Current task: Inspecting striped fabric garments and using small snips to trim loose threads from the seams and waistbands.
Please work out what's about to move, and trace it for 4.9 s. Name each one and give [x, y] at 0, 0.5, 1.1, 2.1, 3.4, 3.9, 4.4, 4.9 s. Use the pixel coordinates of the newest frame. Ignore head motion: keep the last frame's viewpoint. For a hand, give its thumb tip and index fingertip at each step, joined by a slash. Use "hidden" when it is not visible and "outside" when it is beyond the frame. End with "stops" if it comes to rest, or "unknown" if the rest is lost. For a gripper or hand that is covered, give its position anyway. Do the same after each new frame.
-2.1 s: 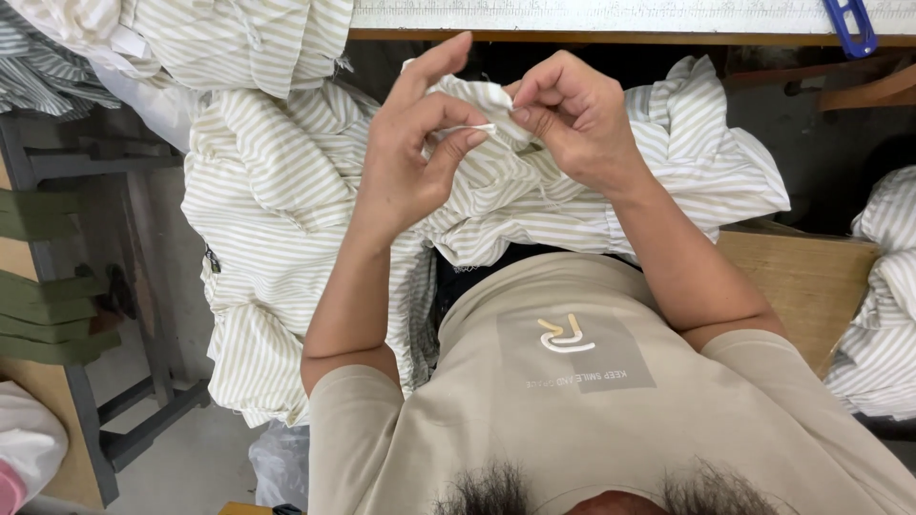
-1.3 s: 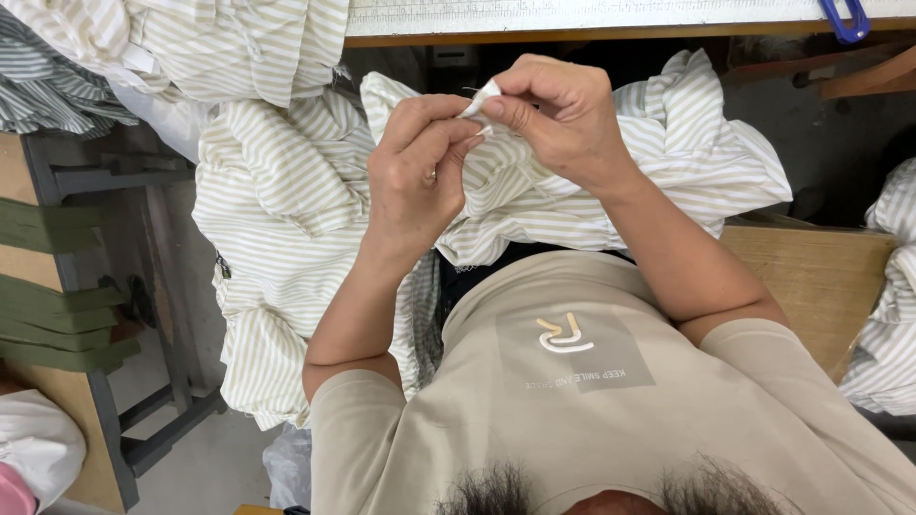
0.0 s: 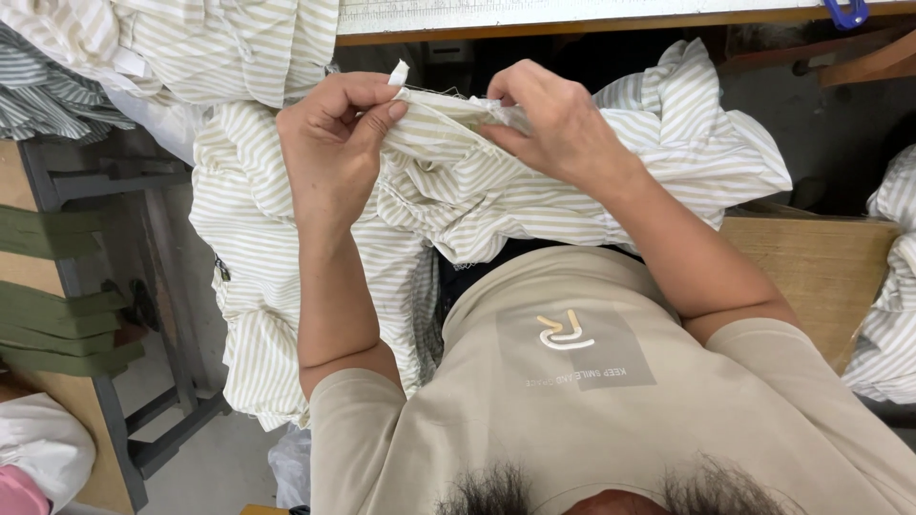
beige and white striped garment: [565, 169] [561, 165] [557, 169] [570, 145] [570, 154] [557, 147] stops
blue-handled thread snips: [844, 10] [844, 10] [844, 10] [844, 10] hidden [788, 22] [592, 132] [589, 123]
left hand: [398, 101]/[394, 93] [382, 82]/[372, 68] [401, 71]/[384, 63] [557, 121]/[560, 111] [548, 103]/[530, 64] [545, 103]/[525, 49] [567, 98]/[539, 46] [573, 103]/[549, 47]
right hand: [487, 121]/[500, 103] [492, 133]/[488, 115] [494, 116]/[485, 108] [587, 109]/[610, 123] unknown

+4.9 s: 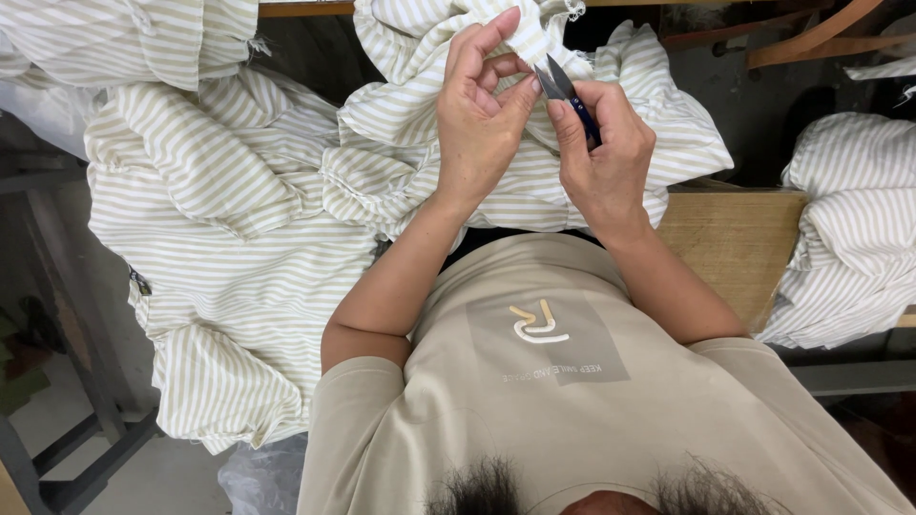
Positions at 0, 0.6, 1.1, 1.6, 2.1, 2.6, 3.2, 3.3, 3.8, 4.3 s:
blue-handled thread snips: [571, 102] [578, 104] [585, 89] [573, 88] [571, 84] [576, 78] [570, 76] [570, 74] [580, 62] [569, 79]
left hand: [539, 81]/[512, 17] [543, 81]/[517, 16] [538, 86]/[522, 24] [532, 96]/[523, 31] [534, 93]/[530, 36] [530, 90]/[521, 33] [527, 93]/[523, 34] [528, 93]/[524, 34] [528, 101]/[522, 34] [531, 97]/[511, 40]
right hand: [558, 102]/[565, 101] [565, 100]/[569, 110] [560, 88]/[560, 87] [554, 89]/[552, 89] [549, 81]/[558, 111] [559, 88]/[554, 96] [555, 90]/[548, 97] [555, 88]/[548, 96] [557, 80]/[556, 86] [551, 93]/[549, 102]

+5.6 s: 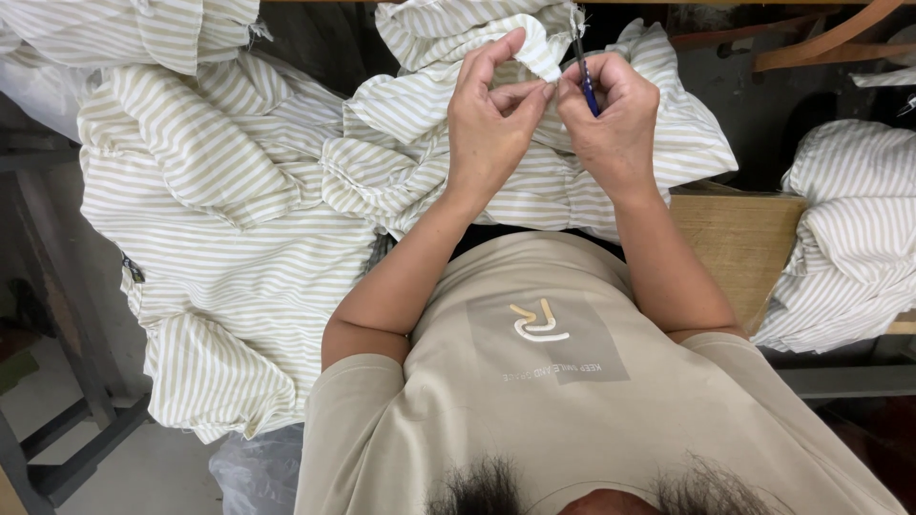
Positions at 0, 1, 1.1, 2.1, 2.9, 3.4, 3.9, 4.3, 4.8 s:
blue-handled thread snips: [585, 76] [614, 67] [611, 72] [588, 97] [579, 99] [577, 99] [590, 96] [598, 89] [586, 87]
left hand: [548, 87]/[523, 34] [545, 90]/[524, 33] [545, 88]/[523, 32] [539, 70]/[506, 23] [544, 81]/[519, 25] [541, 82]/[519, 28] [545, 80]/[521, 27] [544, 92]/[536, 39] [542, 102]/[542, 47]
right hand: [565, 82]/[568, 89] [577, 63]/[575, 78] [578, 71]/[573, 76] [567, 107]/[571, 76] [563, 98]/[568, 89] [561, 98]/[566, 92] [575, 94]/[579, 89] [567, 91]/[564, 85] [569, 90]/[571, 94]

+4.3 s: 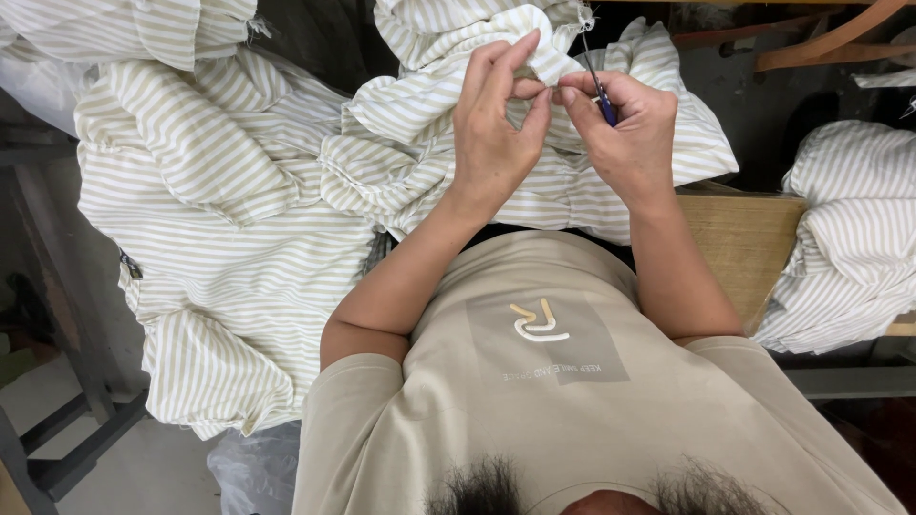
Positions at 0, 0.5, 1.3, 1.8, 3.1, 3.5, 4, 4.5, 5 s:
blue-handled thread snips: [598, 87] [587, 86] [584, 81] [578, 95] [608, 64] [593, 97] [607, 91] [568, 95] [588, 95]
left hand: [544, 90]/[537, 37] [542, 100]/[542, 44] [539, 107]/[549, 52] [540, 105]/[544, 51] [540, 119]/[550, 63] [537, 113]/[533, 45] [540, 105]/[528, 41] [537, 108]/[541, 50] [536, 102]/[528, 43]
right hand: [567, 89]/[564, 83] [569, 89]/[571, 92] [568, 90]/[566, 97] [565, 100]/[569, 112] [588, 67]/[586, 74] [563, 98]/[562, 91] [577, 87]/[578, 94] [565, 104]/[569, 109] [572, 100]/[570, 106]

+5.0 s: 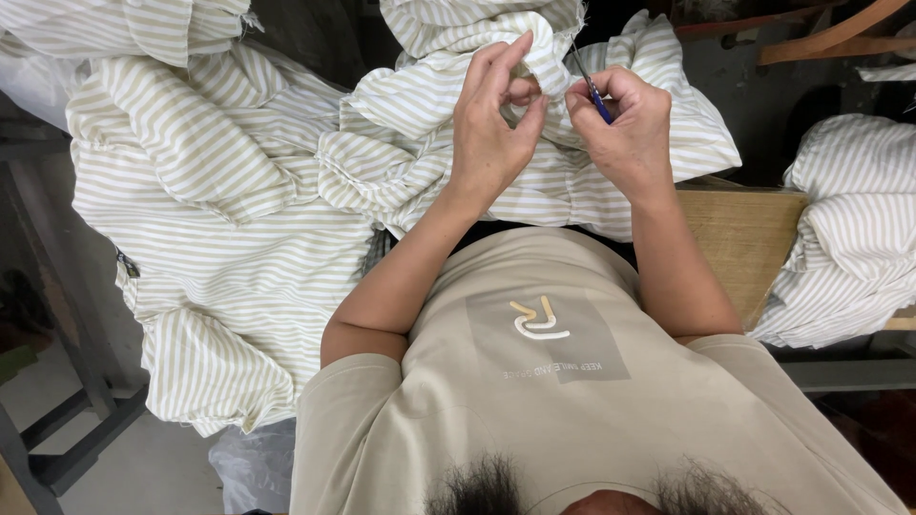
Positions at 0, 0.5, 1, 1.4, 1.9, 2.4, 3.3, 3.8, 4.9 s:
blue-handled thread snips: [591, 90] [623, 48] [580, 109] [580, 107] [578, 105] [580, 102] [570, 109] [602, 100] [597, 84]
left hand: [538, 97]/[530, 37] [546, 92]/[522, 36] [545, 76]/[514, 27] [546, 76]/[512, 29] [549, 72]/[513, 29] [551, 72]/[520, 31] [550, 78]/[525, 34] [552, 89]/[533, 35] [544, 101]/[535, 42]
right hand: [575, 96]/[572, 102] [588, 60]/[586, 81] [564, 114]/[557, 89] [564, 110]/[558, 83] [561, 106]/[555, 89] [562, 101]/[549, 107] [560, 115]/[556, 98] [558, 92]/[567, 75] [554, 89]/[566, 81]

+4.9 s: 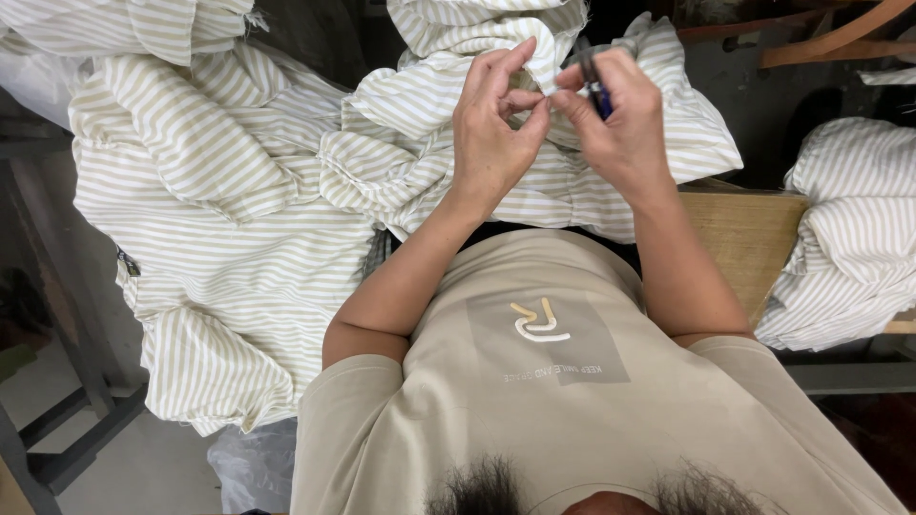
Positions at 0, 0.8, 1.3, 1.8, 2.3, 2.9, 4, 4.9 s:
blue-handled thread snips: [595, 84] [590, 111] [579, 111] [578, 112] [613, 93] [584, 82] [565, 113] [580, 123]
left hand: [543, 101]/[534, 42] [540, 88]/[522, 43] [543, 91]/[528, 46] [542, 93]/[527, 49] [539, 98]/[530, 52] [533, 107]/[538, 57] [506, 78]/[506, 55] [542, 83]/[524, 40]
right hand: [553, 89]/[564, 81] [567, 113]/[579, 82] [563, 111]/[566, 92] [561, 112]/[563, 99] [565, 96]/[571, 90] [558, 78]/[562, 90] [545, 102]/[553, 115] [561, 125]/[558, 98]

